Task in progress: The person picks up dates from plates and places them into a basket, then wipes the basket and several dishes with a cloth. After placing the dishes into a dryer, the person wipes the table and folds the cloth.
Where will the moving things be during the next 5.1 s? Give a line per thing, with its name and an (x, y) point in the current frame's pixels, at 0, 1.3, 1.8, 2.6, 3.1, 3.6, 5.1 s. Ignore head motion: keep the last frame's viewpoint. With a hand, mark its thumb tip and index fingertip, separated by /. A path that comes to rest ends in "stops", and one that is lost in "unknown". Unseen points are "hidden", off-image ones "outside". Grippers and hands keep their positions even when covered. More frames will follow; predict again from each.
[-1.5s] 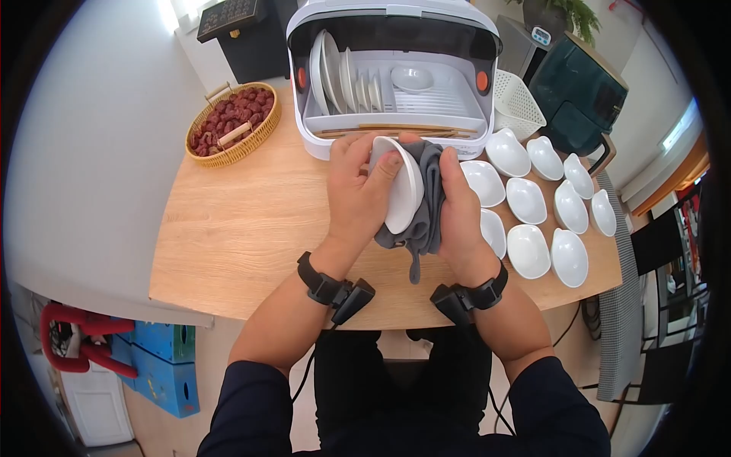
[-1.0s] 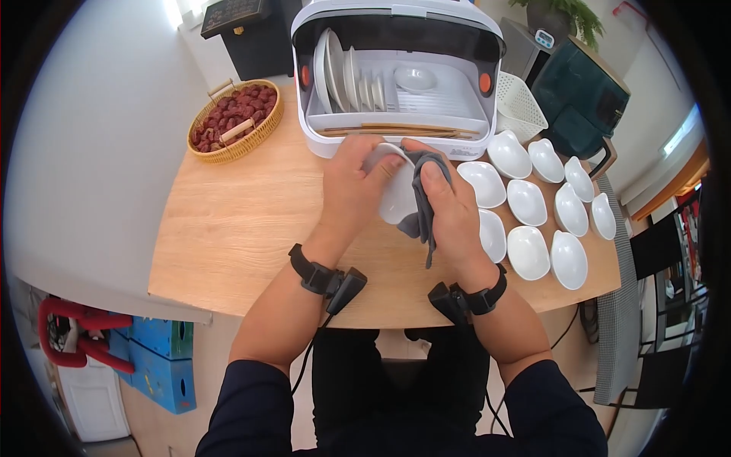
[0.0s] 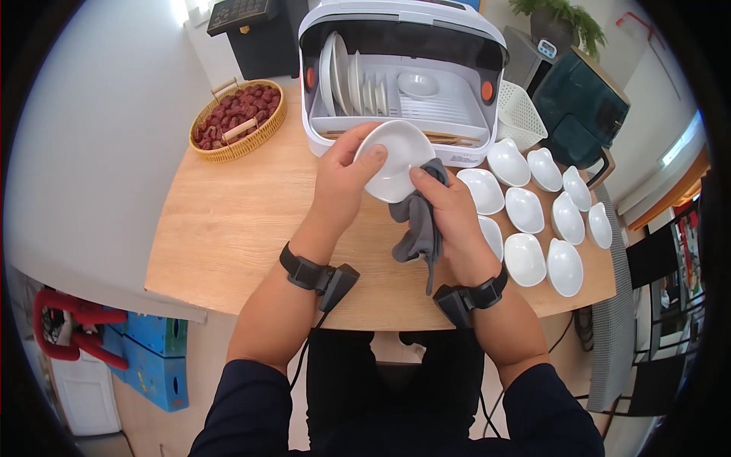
gray cloth: (419, 219) (399, 219) (410, 232) (473, 123) (446, 105) (492, 204) (411, 239)
small white dish: (395, 161) (403, 167) (370, 154) (433, 76) (410, 77) (419, 82) (419, 82)
left hand: (380, 145)/(382, 129) (358, 136)/(410, 149) (322, 128)/(365, 119) (347, 137)/(374, 133) (350, 141)/(370, 137) (414, 191)/(416, 197) unknown
right hand: (416, 168)/(403, 174) (395, 213)/(389, 186) (387, 202)/(395, 200) (454, 81)/(457, 91) (420, 68)/(425, 77) (460, 181)/(475, 185) (414, 234)/(402, 220)

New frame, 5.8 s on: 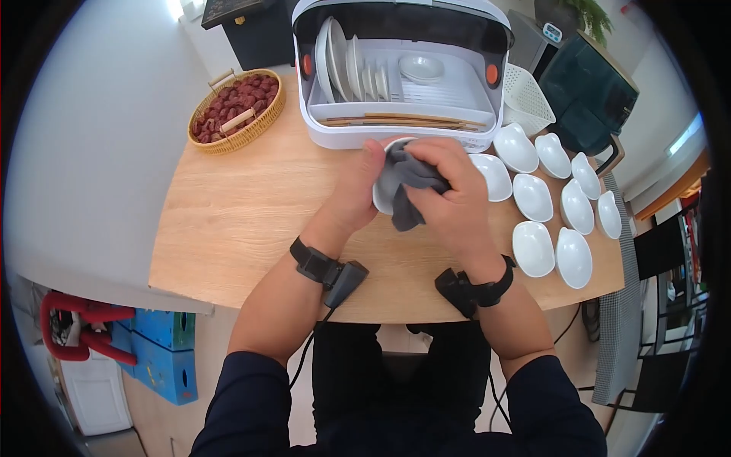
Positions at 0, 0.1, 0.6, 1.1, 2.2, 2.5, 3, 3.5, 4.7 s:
gray cloth: (407, 185) (403, 198) (441, 181) (435, 181) (424, 208) (438, 203) (405, 174) (414, 168) (437, 189)
small white dish: (391, 176) (398, 172) (394, 163) (407, 180) (397, 154) (401, 160) (398, 173) (400, 184) (381, 156)
left hand: (362, 135)/(419, 141) (366, 138)/(418, 143) (369, 128)/(398, 129) (405, 146)/(390, 135) (383, 139)/(374, 132) (383, 138)/(409, 128) (362, 125)/(416, 134) (380, 126)/(425, 147) (343, 119)/(392, 116)
right hand: (419, 181)/(416, 152) (408, 202)/(396, 173) (435, 159)/(428, 136) (454, 141)/(410, 138) (418, 150)/(408, 148) (423, 146)/(416, 149) (412, 181)/(410, 149) (436, 181)/(420, 166) (438, 153)/(435, 137)

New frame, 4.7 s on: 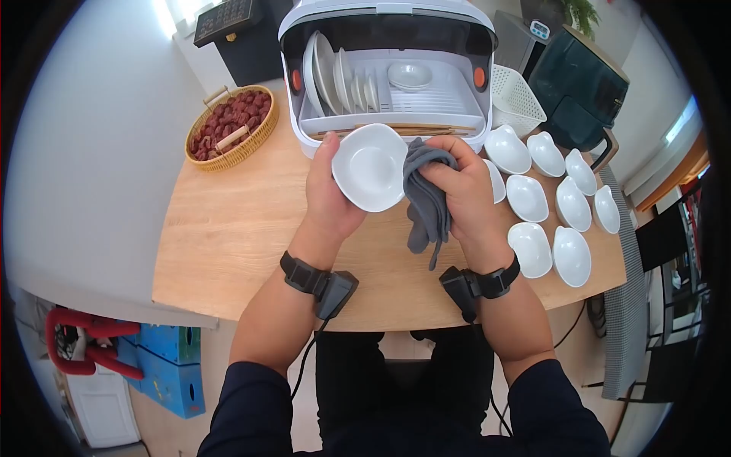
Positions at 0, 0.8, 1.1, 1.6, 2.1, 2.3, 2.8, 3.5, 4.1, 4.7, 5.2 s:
gray cloth: (425, 197) (415, 232) (414, 201) (431, 179) (407, 216) (406, 212) (451, 141) (439, 93) (541, 202) (494, 212) (389, 167)
small white dish: (370, 167) (398, 185) (368, 159) (389, 163) (352, 134) (366, 138) (407, 81) (402, 72) (408, 72) stops
small white dish: (495, 182) (495, 182) (495, 182) (495, 182) (495, 182) (495, 182) (495, 182) (495, 182) (454, 177) (380, 187) (372, 188)
left hand: (330, 133)/(377, 127) (388, 155)/(374, 149) (353, 141)/(345, 142) (382, 167)/(388, 146) (331, 133)/(339, 120) (346, 138)/(354, 126) (350, 139)/(357, 124) (364, 152)/(372, 144) (378, 158)/(384, 155) (376, 146)/(419, 165) (355, 139)/(401, 148)
right hand: (424, 160)/(421, 144) (427, 147)/(387, 157) (418, 149)/(392, 157) (423, 153)/(429, 136) (386, 193)/(385, 183) (389, 173)/(385, 183) (439, 92)/(435, 107) (421, 66)/(419, 76) (473, 200)/(483, 196) (401, 223)/(413, 218) (389, 171)/(396, 152)

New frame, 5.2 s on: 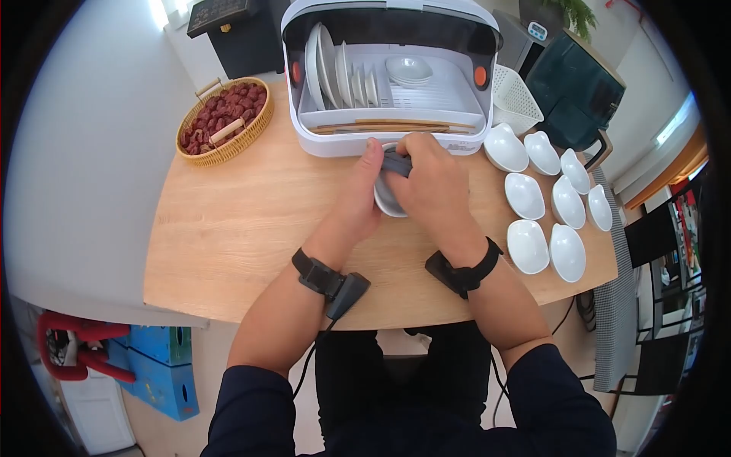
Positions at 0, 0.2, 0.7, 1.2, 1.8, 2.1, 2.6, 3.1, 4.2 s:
gray cloth: (395, 163) (383, 197) (392, 202) (435, 170) (377, 177) (410, 187) (405, 193) (422, 186) (407, 210)
small white dish: (389, 186) (387, 165) (393, 167) (389, 164) (387, 173) (385, 177) (366, 156) (380, 162) (386, 167)
left hand: (361, 134)/(406, 145) (350, 135)/(399, 145) (367, 140)/(403, 151) (370, 136)/(394, 137) (406, 165)/(404, 140) (393, 148)/(374, 141) (352, 135)/(334, 140) (356, 134)/(389, 129) (338, 133)/(397, 142)
right hand: (395, 168)/(403, 149) (388, 207)/(378, 187) (396, 208)/(388, 196) (435, 144)/(425, 125) (387, 199)/(376, 165) (419, 141)/(392, 140) (392, 163)/(388, 156) (408, 162)/(407, 149) (405, 205)/(390, 186)

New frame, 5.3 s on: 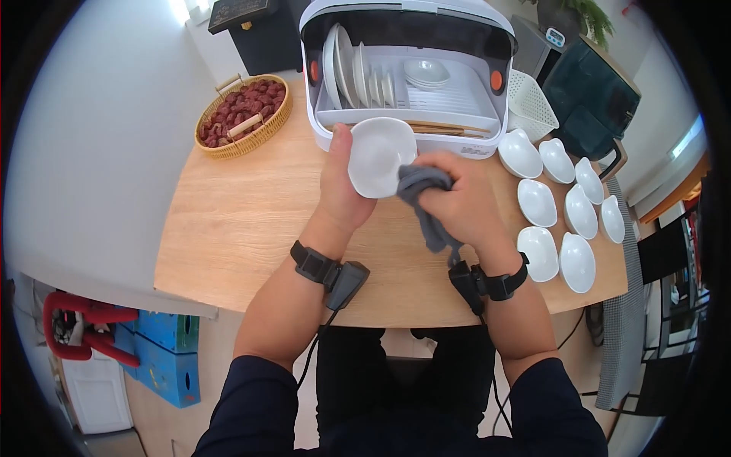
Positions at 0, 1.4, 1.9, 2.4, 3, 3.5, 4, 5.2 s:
gray cloth: (424, 197) (431, 175) (422, 200) (432, 191) (403, 175) (425, 151) (408, 200) (476, 121)
small white dish: (382, 157) (405, 181) (383, 149) (390, 151) (391, 160) (407, 182) (393, 166) (439, 66)
left hand: (333, 121)/(392, 124) (404, 147)/(407, 144) (367, 128)/(355, 125) (369, 125)/(398, 122) (352, 124)/(394, 126) (367, 129)/(420, 141) (360, 126)/(405, 137) (351, 128)/(385, 128)
right hand: (418, 201)/(403, 181) (431, 158)/(418, 132) (428, 140)/(403, 148) (418, 155)/(417, 152) (414, 185)/(407, 158) (435, 165)/(432, 146) (425, 207)/(413, 198) (456, 83)/(451, 102)

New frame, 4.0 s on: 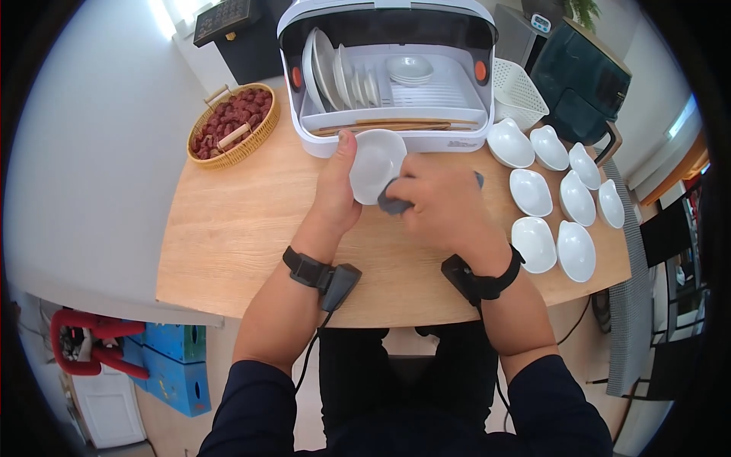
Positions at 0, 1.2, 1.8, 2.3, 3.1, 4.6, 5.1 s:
gray cloth: (393, 199) (460, 113) (439, 86) (544, 288) (405, 232) (402, 179) (427, 184)
small white dish: (377, 166) (418, 61) (402, 62) (408, 64) stops
small white dish: (533, 243) (533, 243) (533, 243) (533, 243) (391, 167) (392, 191) (376, 163)
left hand: (339, 129)/(387, 136) (332, 131)/(367, 128) (341, 138)/(362, 136) (356, 142)/(377, 140) (348, 133)/(397, 136) (366, 141)/(405, 151) (334, 132)/(379, 126)
right hand: (411, 205)/(398, 197) (436, 77)/(432, 97) (417, 61)/(419, 78) (535, 257)/(548, 250) (405, 218)/(415, 209) (407, 180)/(398, 160) (416, 149)/(413, 137)

